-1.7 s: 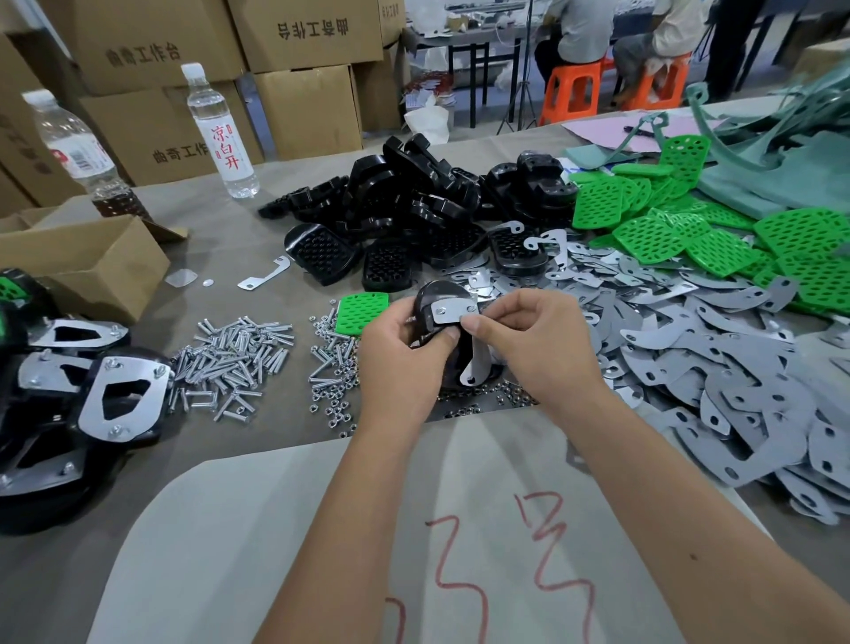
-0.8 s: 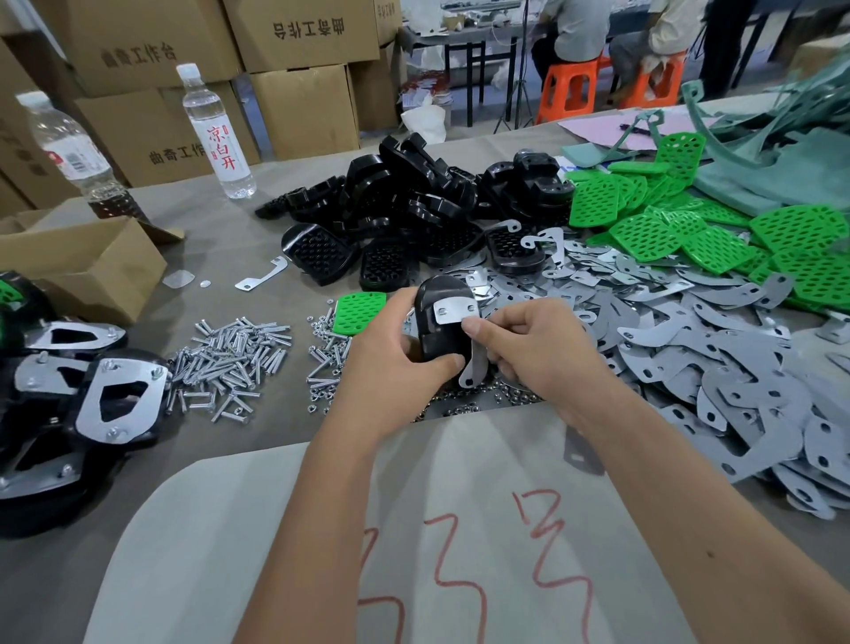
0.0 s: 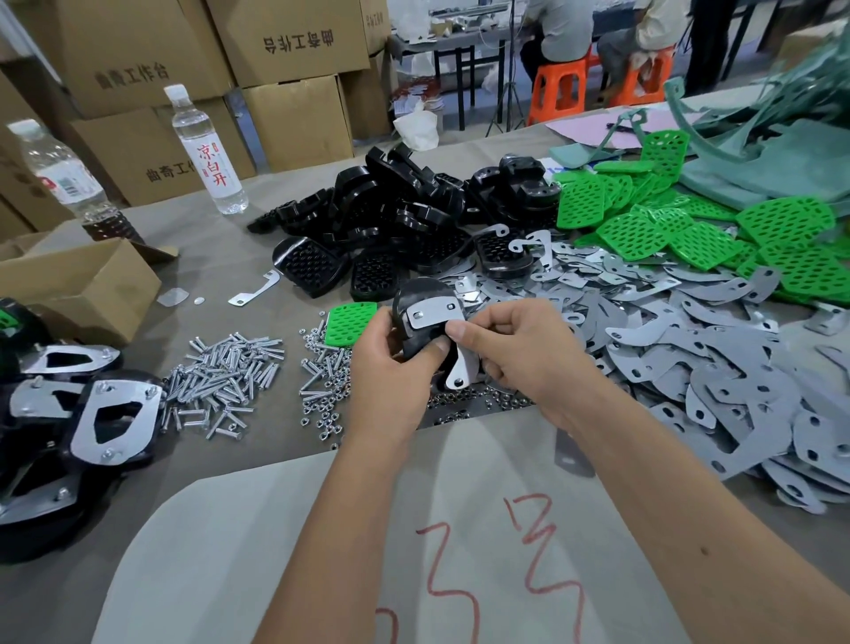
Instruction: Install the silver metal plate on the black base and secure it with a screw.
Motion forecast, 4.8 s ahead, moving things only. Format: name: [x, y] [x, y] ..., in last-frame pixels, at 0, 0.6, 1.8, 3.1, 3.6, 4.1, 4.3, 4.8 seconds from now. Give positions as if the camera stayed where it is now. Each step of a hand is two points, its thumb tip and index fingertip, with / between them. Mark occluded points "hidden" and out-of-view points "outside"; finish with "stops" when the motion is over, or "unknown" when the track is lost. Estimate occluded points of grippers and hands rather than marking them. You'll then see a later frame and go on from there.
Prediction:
black base with silver plates: [432, 329] [432, 328] [434, 325] [447, 320] [449, 319] [500, 280] [499, 282] [486, 292]
left hand: [446, 341]/[438, 313] [444, 344]/[419, 299] [452, 355]/[433, 316] [457, 339]/[449, 306] [458, 343]/[446, 302] [470, 407]/[445, 394] [441, 371]/[434, 378] [391, 362]/[372, 350]
right hand: [444, 324]/[457, 349] [442, 323]/[462, 353] [448, 319]/[476, 356] [463, 298]/[478, 344] [463, 301]/[451, 308] [518, 271]/[501, 274] [518, 273]/[502, 273] [501, 279]/[490, 285]

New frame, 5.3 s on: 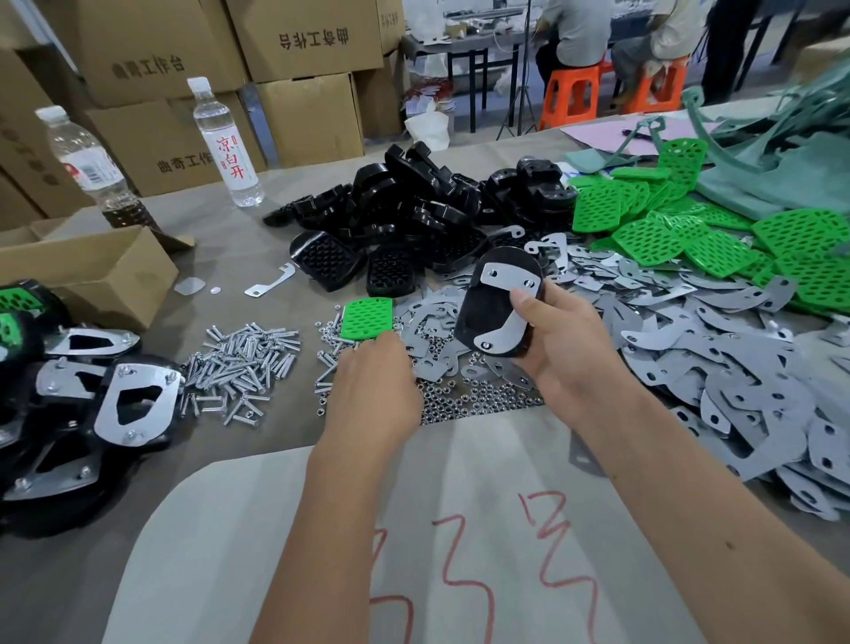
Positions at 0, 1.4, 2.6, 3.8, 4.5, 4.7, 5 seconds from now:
black base with silver plates: [499, 301] [474, 329] [410, 341] [437, 348] [435, 343] stops
curved silver metal plate: hidden [455, 358] [391, 362] [422, 387] [426, 381] stops
left hand: [400, 366]/[398, 365] [453, 331]/[431, 329] [407, 324]/[395, 323] [452, 327]/[433, 324] [446, 318]/[425, 321] [442, 319]/[419, 321] [434, 319]/[414, 322]
right hand: [512, 296]/[497, 282] [484, 309]/[462, 306] [465, 329]/[464, 334] [454, 322]/[451, 314] [453, 325]/[464, 317] [441, 342]/[440, 299] [440, 343]/[443, 305]

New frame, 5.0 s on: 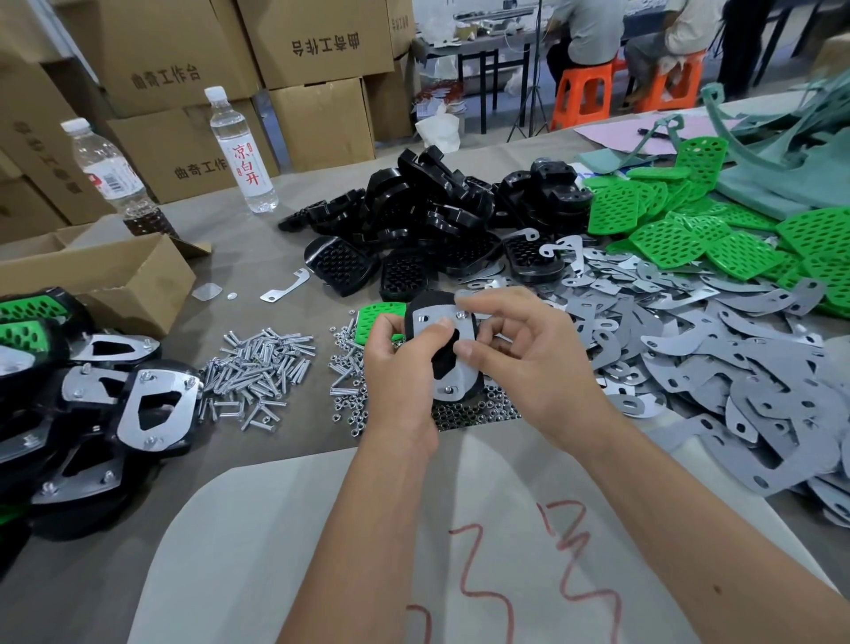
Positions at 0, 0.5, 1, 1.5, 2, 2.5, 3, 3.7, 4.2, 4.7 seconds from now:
black base with silver plates: [445, 347] [449, 355] [444, 364] [452, 363] [414, 333] [400, 338] [456, 384] [459, 389] [459, 392] [457, 400]
curved silver metal plate: [438, 385] [434, 387] [429, 389] [439, 388] [417, 378] [398, 369] [428, 405] stops
left hand: [449, 324]/[429, 327] [468, 333]/[430, 338] [445, 340]/[419, 346] [454, 336]/[419, 347] [420, 311]/[402, 316] [398, 319]/[384, 327] [460, 361]/[450, 367] [461, 361]/[458, 370] [453, 367]/[449, 368] [464, 378]/[456, 371]
right hand: [455, 349]/[458, 310] [477, 325]/[476, 328] [468, 334]/[475, 341] [476, 323]/[489, 342] [462, 382]/[471, 374] [456, 378]/[460, 382] [469, 340]/[465, 327] [468, 354]/[462, 345] [470, 356]/[460, 345] [468, 364]/[458, 355]

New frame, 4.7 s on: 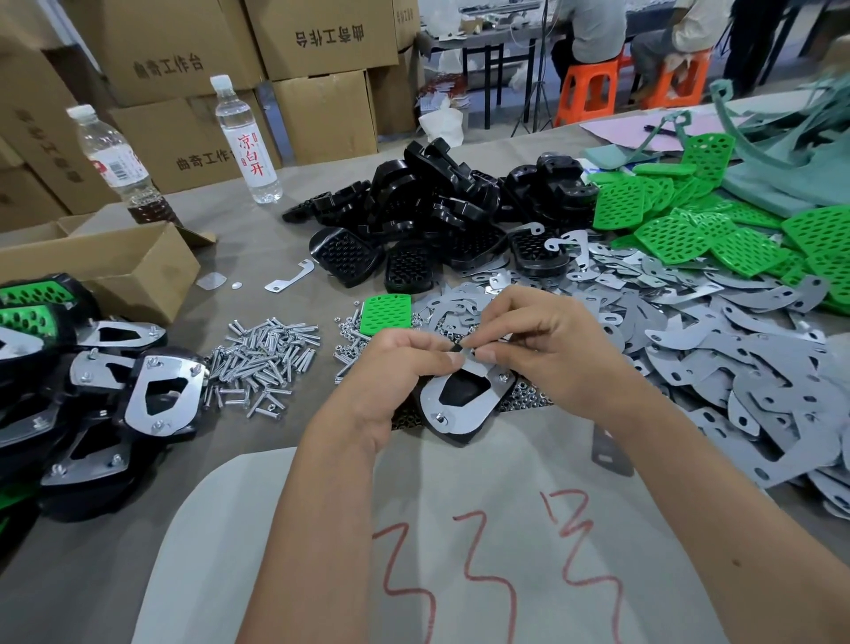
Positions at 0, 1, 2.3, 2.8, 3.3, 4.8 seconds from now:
left hand: [470, 368]/[461, 362] [462, 372]/[459, 364] [463, 361]/[469, 358] [461, 365]/[459, 360] [453, 362]/[455, 359] [456, 352]/[456, 353]

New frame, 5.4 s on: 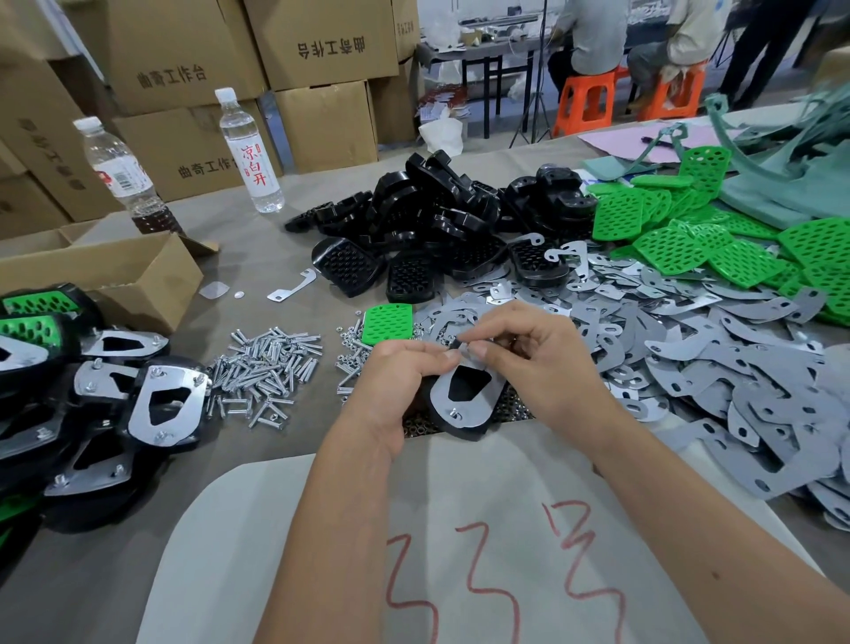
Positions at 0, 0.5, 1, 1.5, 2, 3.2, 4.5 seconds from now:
black base with silver plates: [466, 388] [465, 384] [457, 368] [439, 362] [432, 367] [434, 371] [438, 372]
curved silver metal plate: [441, 392] [440, 390] [432, 378] [431, 382] [415, 384] [427, 386] [432, 395]
left hand: [456, 362]/[458, 366] [457, 361]/[463, 363] [442, 350]/[443, 344] [417, 354]/[415, 329] [393, 341]/[405, 338] [422, 335]/[410, 345] [411, 338]/[416, 340]
right hand: [468, 347]/[465, 341] [466, 345]/[469, 338] [522, 294]/[514, 346] [471, 399]/[481, 383] [478, 417]/[487, 412] [445, 399]/[441, 389] [452, 417]/[442, 390]

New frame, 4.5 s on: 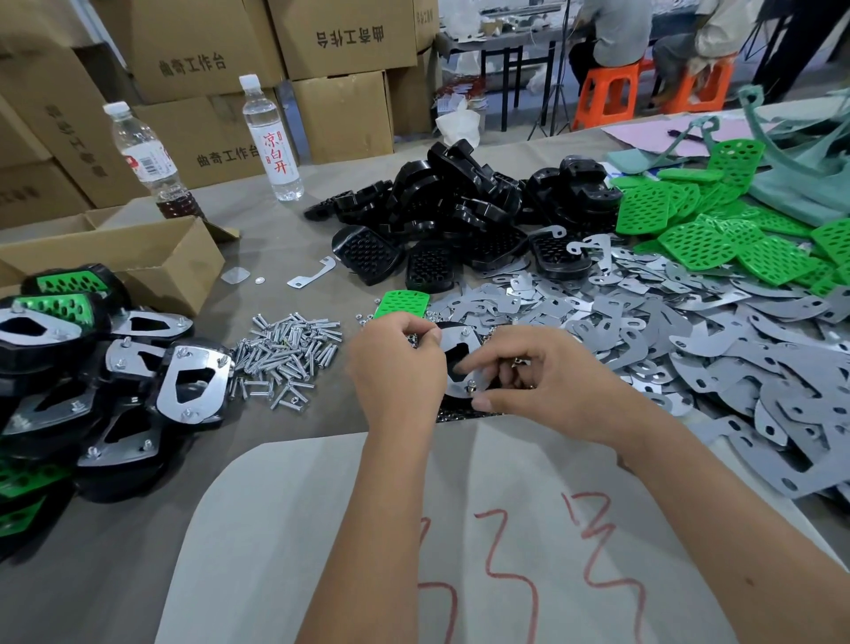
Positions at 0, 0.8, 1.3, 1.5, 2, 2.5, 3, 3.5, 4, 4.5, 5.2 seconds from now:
black base with silver plates: [457, 361] [461, 363] [463, 362] [464, 362] [466, 363] [467, 363] [466, 363] [467, 364] [463, 361] [467, 364] [467, 342]
curved silver metal plate: [450, 384] [457, 381] [456, 375] [456, 375] [457, 376] [458, 378] [455, 376] [454, 377] [454, 373] [455, 377] [458, 350]
left hand: [431, 326]/[436, 329] [444, 328]/[434, 319] [445, 351]/[442, 324] [449, 356]/[441, 323] [453, 337]/[441, 331] [450, 334]/[440, 335] [444, 330]/[446, 331] [450, 323]/[441, 334] [444, 335]/[438, 323] [450, 329]/[440, 341] [427, 331]/[438, 337]
right hand: [471, 406]/[462, 378] [477, 391]/[491, 387] [479, 386]/[483, 380] [473, 385]/[495, 384] [476, 388]/[490, 387] [462, 398]/[479, 378] [466, 396]/[478, 369] [468, 399]/[488, 387] [473, 398]/[489, 384] [484, 392]/[491, 386] [499, 342]/[498, 344]

